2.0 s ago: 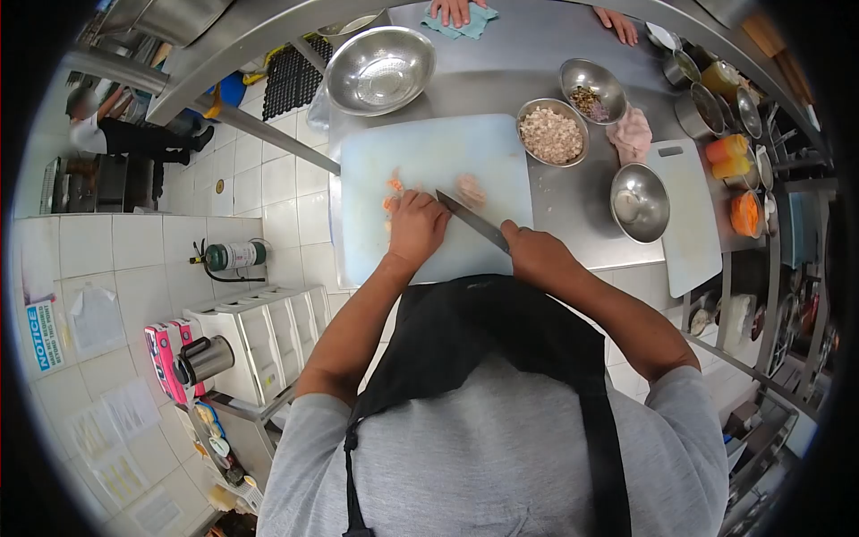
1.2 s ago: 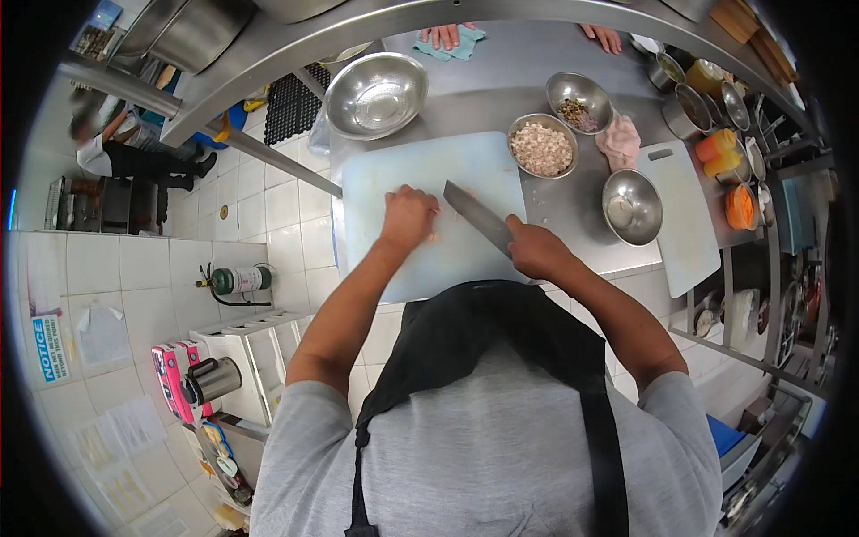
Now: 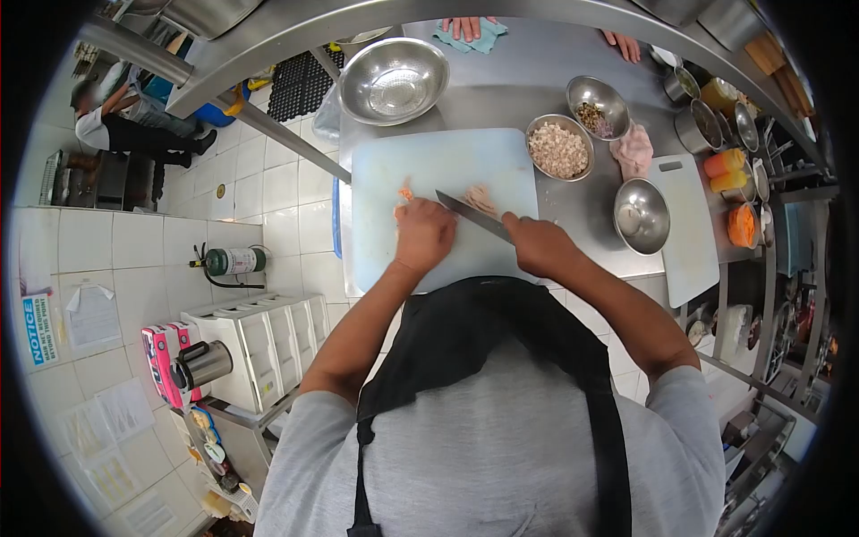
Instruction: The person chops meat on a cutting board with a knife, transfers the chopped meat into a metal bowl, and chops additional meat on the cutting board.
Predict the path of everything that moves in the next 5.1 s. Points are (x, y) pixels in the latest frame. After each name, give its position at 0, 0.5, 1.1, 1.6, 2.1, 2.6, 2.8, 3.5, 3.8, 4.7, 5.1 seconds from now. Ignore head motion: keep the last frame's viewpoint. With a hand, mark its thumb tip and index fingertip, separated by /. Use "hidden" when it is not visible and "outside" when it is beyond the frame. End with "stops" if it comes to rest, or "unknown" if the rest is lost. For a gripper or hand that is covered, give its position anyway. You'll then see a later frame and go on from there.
large kitchen knife: (478, 217) (489, 215) (491, 229) (496, 215) (484, 215) (483, 220) (484, 221) (493, 215) (497, 215) (486, 216) (481, 216)
left hand: (450, 222)/(451, 216) (409, 188)/(411, 185) (417, 216)/(427, 214) (451, 215)/(451, 215) (459, 216)/(454, 216) (455, 222)/(455, 221) (452, 225)/(452, 223) (402, 219)/(400, 215) (463, 212)/(464, 208) (465, 225)/(467, 220) (464, 225)/(465, 224)

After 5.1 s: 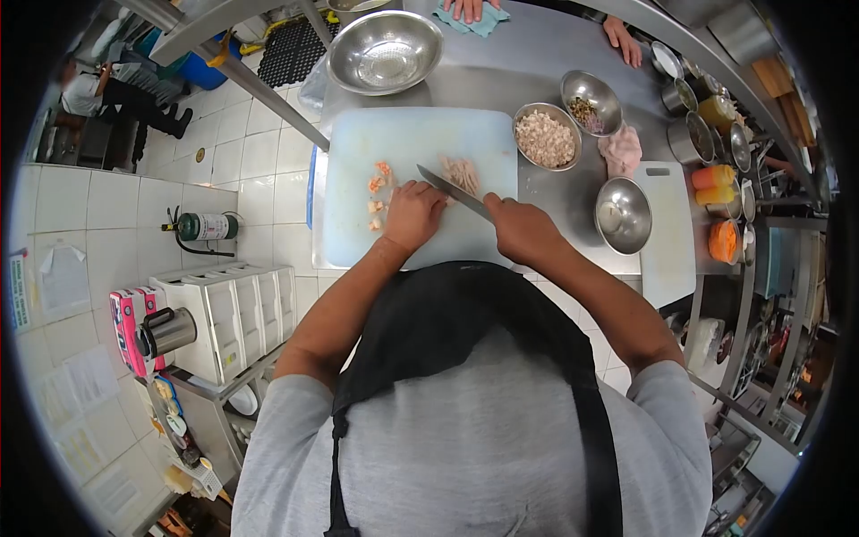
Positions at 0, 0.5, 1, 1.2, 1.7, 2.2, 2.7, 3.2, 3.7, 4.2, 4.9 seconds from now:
large kitchen knife: (459, 195) (458, 202) (456, 209) (452, 207) (459, 204) (475, 197) (477, 195) (467, 192) (453, 189) (454, 195) (446, 189)
left hand: (440, 203)/(442, 202) (439, 210)/(442, 208) (436, 215)/(437, 212) (437, 216)/(437, 213) (381, 189)/(380, 185) (389, 185)/(389, 178) (435, 195)/(440, 186) (439, 195)/(434, 189) (440, 196)/(434, 194) (434, 202)/(432, 194) (426, 202)/(428, 197)
right hand: (505, 224)/(498, 211) (503, 233)/(495, 217) (497, 239)/(491, 226) (500, 242)/(493, 224) (493, 238)/(496, 221) (505, 229)/(509, 213) (505, 226)/(508, 210) (515, 226)/(507, 212) (501, 213)/(492, 201) stops

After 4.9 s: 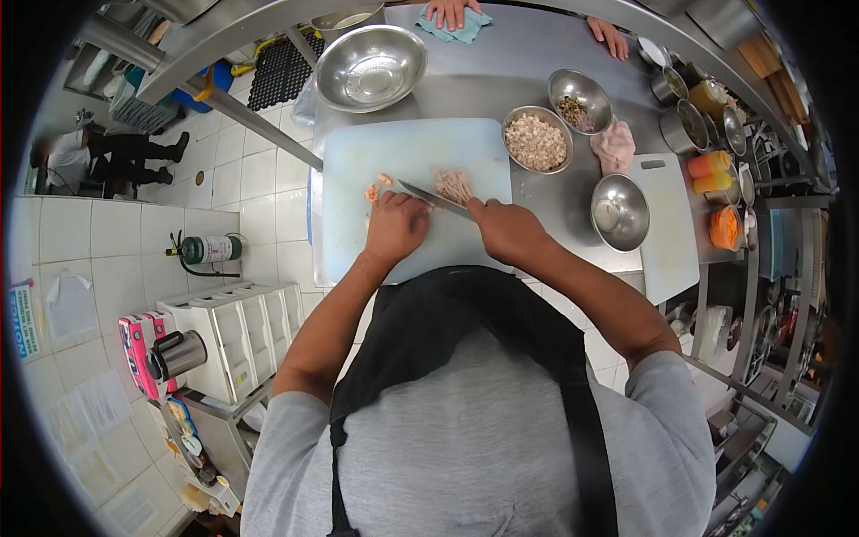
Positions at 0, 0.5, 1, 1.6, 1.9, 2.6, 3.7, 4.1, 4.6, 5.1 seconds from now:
large kitchen knife: (439, 201) (436, 205) (482, 182) (525, 204) (519, 202) (499, 201) (471, 204) (471, 199) (467, 193) (463, 195)
pile of chopped meat: (454, 185) (454, 185) (454, 185) (453, 201) (455, 195) (441, 198) (456, 193) stops
left hand: (420, 216)/(423, 211) (420, 214)/(417, 211) (426, 208)/(423, 201) (460, 223)/(462, 191) (469, 207)/(461, 181) (446, 227)/(430, 176) (454, 197)/(457, 194) (456, 198)/(459, 192) (452, 200)/(455, 197) (447, 204)/(448, 199)
right hand: (494, 228)/(482, 213) (486, 229)/(475, 214) (508, 222)/(516, 201) (541, 245)/(552, 226) (536, 240)/(546, 220) (514, 250)/(518, 233) (475, 259)/(482, 248) (474, 257)/(480, 247) stops

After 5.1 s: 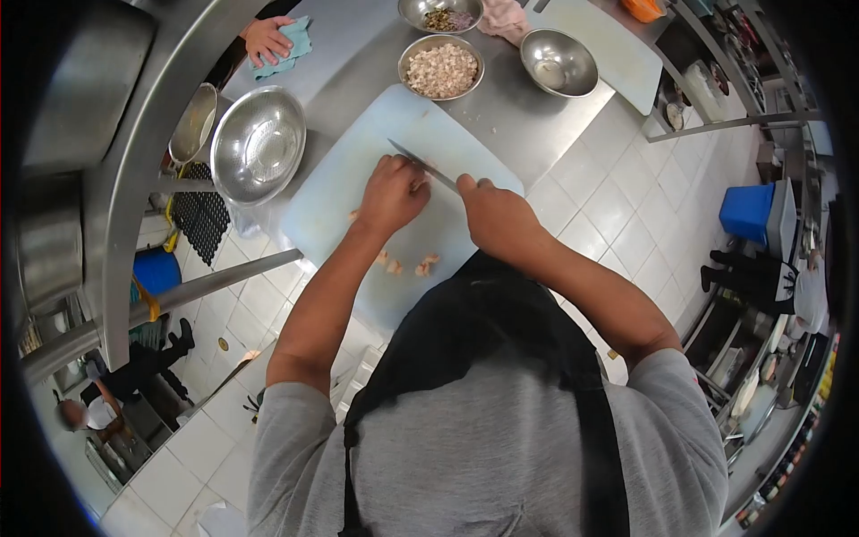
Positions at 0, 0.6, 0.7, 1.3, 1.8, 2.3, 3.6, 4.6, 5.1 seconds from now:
large kitchen knife: (428, 168) (429, 170) (429, 173) (418, 167) (420, 168) (420, 174) (408, 170) (406, 174) (410, 185)
left hand: (422, 186)/(419, 181) (423, 185)/(419, 180) (420, 187)/(416, 185) (423, 186)/(420, 181) (417, 193)/(415, 184) (417, 194)/(415, 186) (416, 204)/(415, 190) (402, 196)/(398, 188) (398, 196)/(393, 189)
right hand: (481, 209)/(476, 196) (476, 212)/(473, 199) (471, 215)/(468, 202) (468, 206)/(466, 195) (466, 204)/(465, 194) (462, 215)/(459, 204) (458, 205)/(451, 189) (458, 214)/(453, 198) (454, 219)/(450, 205)

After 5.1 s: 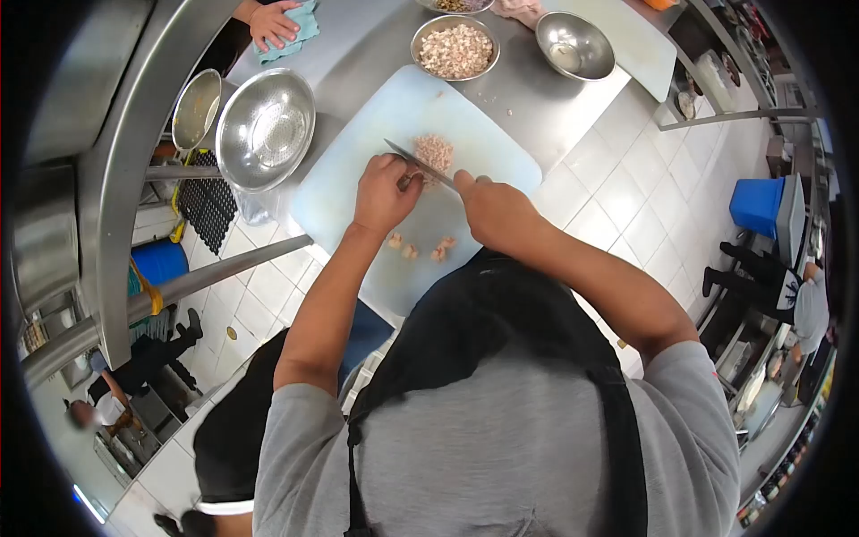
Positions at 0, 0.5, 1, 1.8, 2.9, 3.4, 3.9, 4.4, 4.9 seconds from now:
large kitchen knife: (425, 166) (426, 169) (417, 163) (411, 165) (411, 161) (413, 162) (416, 172) (403, 167) (411, 177)
left hand: (413, 178)/(407, 171) (422, 186)/(418, 174) (424, 189)/(414, 177) (422, 189)/(413, 179) (416, 186)/(410, 176) (421, 190)/(414, 180) (404, 187)/(395, 174) (408, 188)/(400, 180) (411, 194)/(401, 187)
right hand: (472, 203)/(467, 188) (475, 204)/(468, 190) (469, 198)/(463, 184) (464, 196)/(460, 183) (467, 192)/(461, 178) (467, 194)/(460, 180) (464, 203)/(460, 189) (458, 193)/(451, 180) (463, 206)/(458, 193)

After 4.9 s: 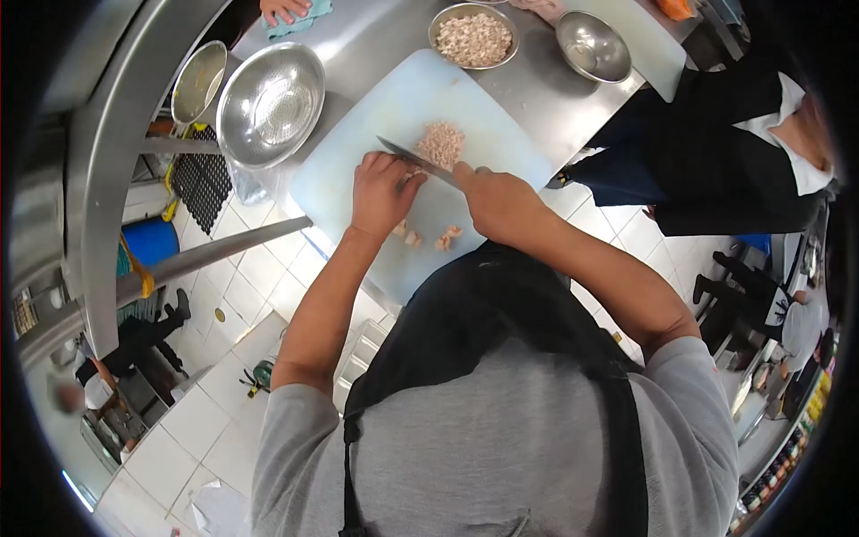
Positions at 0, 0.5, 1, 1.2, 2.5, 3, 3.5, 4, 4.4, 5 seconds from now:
large kitchen knife: (421, 162) (416, 163) (414, 163) (417, 167) (404, 176) (469, 144) (521, 148) (507, 131) (472, 117) (458, 134)
pile of chopped meat: (439, 144) (438, 146) (439, 145) (437, 148) (435, 150) (428, 158) (447, 155) (445, 123) (435, 142) (441, 133)
left hand: (419, 180)/(410, 172) (417, 180)/(409, 174) (419, 182)/(414, 177) (413, 183)/(408, 180) (400, 190)/(400, 187) (417, 196)/(414, 152) (449, 177)/(463, 141) (458, 126)/(438, 114) (443, 147)/(433, 121) (437, 144)/(436, 136)
right hand: (474, 195)/(469, 182) (469, 197)/(462, 182) (470, 195)/(464, 182) (471, 201)/(465, 188) (468, 210)/(459, 193) (508, 193)/(514, 175) (541, 197)/(553, 182) (532, 173)/(542, 157) (516, 166)/(513, 150) (504, 174)/(503, 164)

